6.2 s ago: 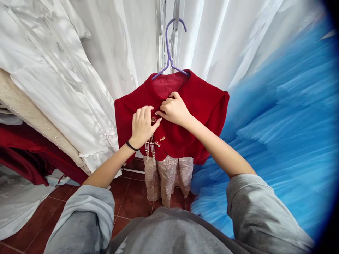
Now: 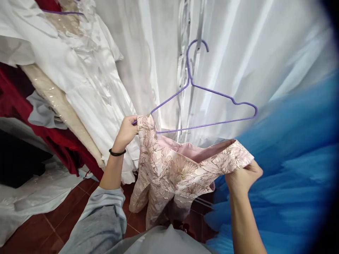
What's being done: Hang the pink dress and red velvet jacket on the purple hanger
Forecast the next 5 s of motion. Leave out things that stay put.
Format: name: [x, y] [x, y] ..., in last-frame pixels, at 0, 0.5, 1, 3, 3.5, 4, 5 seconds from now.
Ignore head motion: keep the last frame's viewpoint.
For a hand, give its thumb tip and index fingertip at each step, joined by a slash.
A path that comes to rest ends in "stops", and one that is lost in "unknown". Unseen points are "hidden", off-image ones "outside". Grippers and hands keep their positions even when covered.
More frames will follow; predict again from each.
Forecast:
red velvet jacket: [183, 228] [183, 228] [183, 228] [183, 228] hidden hidden [162, 191]
pink brocade dress: [172, 176] [193, 166] [197, 168] [184, 165] stops
left hand: [151, 124]/[146, 123] [144, 115]/[143, 111] [148, 118]/[149, 117] unknown
right hand: [228, 156]/[233, 156] [259, 109]/[266, 110] [273, 112]/[277, 116] unknown

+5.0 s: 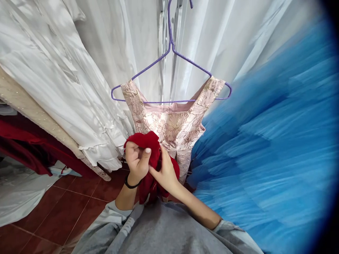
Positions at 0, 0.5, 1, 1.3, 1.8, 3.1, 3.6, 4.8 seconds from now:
red velvet jacket: [151, 161] [163, 156] [166, 158] [174, 155] [169, 156] [159, 157] [107, 168] [138, 117]
left hand: [150, 148]/[144, 143] [141, 147]/[139, 143] [147, 152]/[140, 147] [146, 144]/[151, 141] [137, 128]/[137, 131] [119, 137]/[113, 137] [79, 138]/[74, 135] [132, 71]/[134, 82]
right hand: [151, 165]/[158, 144] [190, 141]/[178, 129] [197, 137]/[183, 124] [199, 136]/[185, 123] [196, 134]/[193, 126] [208, 137]/[191, 137] [104, 176]/[100, 140] [140, 60]/[131, 44]

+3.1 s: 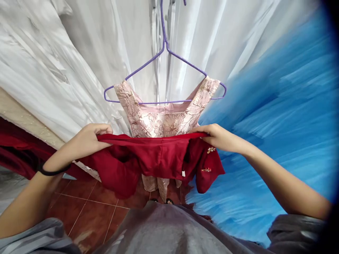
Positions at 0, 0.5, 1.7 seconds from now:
red velvet jacket: [156, 159] [101, 174] [133, 119]
left hand: [113, 141]/[106, 141] [69, 144]/[63, 141] [124, 72]/[126, 83]
right hand: [204, 137]/[187, 138] [99, 182]/[93, 143] [133, 59]/[122, 41]

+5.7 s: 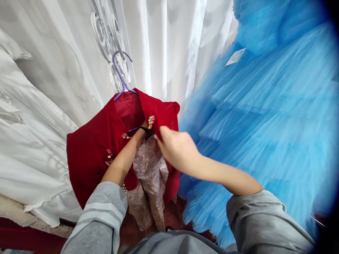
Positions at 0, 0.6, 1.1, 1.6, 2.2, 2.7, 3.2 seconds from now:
red velvet jacket: [122, 134] [133, 132] [136, 138] [135, 138] [136, 141] stops
right hand: [156, 138]/[155, 137] [179, 118]/[179, 119] [178, 123]/[183, 112] [150, 128]/[150, 111] [151, 127]/[147, 122] [145, 110]/[141, 100] [146, 142]/[150, 130]

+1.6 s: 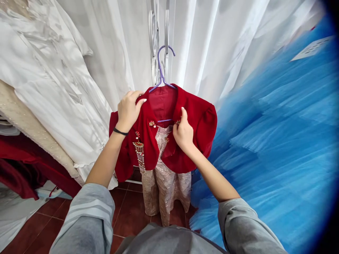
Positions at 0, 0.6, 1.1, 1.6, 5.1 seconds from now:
left hand: [144, 100]/[144, 96] [145, 99]/[144, 97] [149, 95]/[145, 97] [159, 119]/[159, 121] unknown
right hand: [177, 124]/[181, 108] [180, 123]/[177, 118] [177, 105]/[175, 95] [172, 137]/[178, 126] unknown

